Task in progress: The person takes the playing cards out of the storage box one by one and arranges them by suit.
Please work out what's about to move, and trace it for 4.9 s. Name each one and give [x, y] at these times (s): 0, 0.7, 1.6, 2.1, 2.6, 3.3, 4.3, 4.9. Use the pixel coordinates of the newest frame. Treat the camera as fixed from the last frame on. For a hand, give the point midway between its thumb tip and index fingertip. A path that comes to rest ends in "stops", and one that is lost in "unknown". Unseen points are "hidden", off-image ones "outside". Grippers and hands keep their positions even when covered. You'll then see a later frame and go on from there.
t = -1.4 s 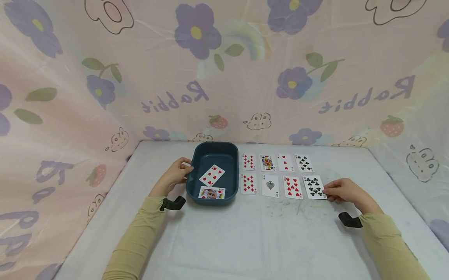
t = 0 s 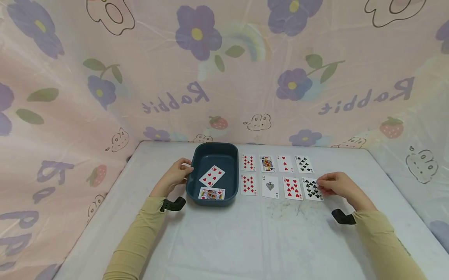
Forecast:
six of hearts card: [212, 177] [212, 177] [212, 177] [210, 178] [208, 186] [207, 186] [209, 172] [228, 158]
right hand: [319, 184] [255, 159] [211, 165] [211, 165] [210, 168] [209, 172] [216, 163] [240, 154]

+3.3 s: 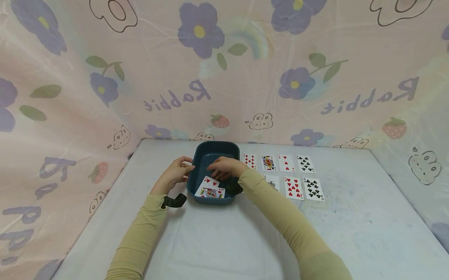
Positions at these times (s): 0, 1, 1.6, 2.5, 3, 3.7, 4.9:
six of hearts card: [208, 184] [210, 171] [230, 157] [274, 169] [297, 185] [305, 208] [302, 218]
right hand: [210, 170] [217, 162] [241, 153] [287, 176] [307, 198] [318, 216] [313, 224]

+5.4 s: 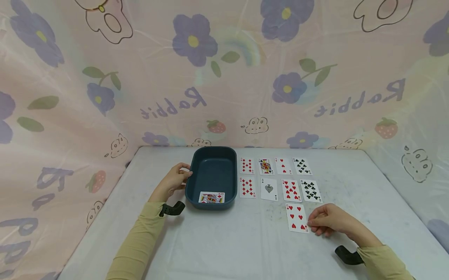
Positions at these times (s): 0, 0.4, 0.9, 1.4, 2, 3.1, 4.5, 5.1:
king of diamonds card: [212, 198] [212, 198] [212, 198] [212, 198] [212, 198] [212, 198] [210, 191] [212, 179]
right hand: [311, 225] [311, 215] [285, 190] [249, 164] [211, 163] [204, 182] [210, 182] [217, 170]

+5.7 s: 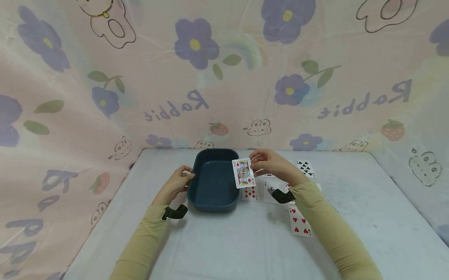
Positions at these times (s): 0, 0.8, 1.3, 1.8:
king of diamonds card: [243, 173] [262, 205] [256, 217] [254, 218]
right hand: [252, 164] [271, 197] [264, 208] [262, 210]

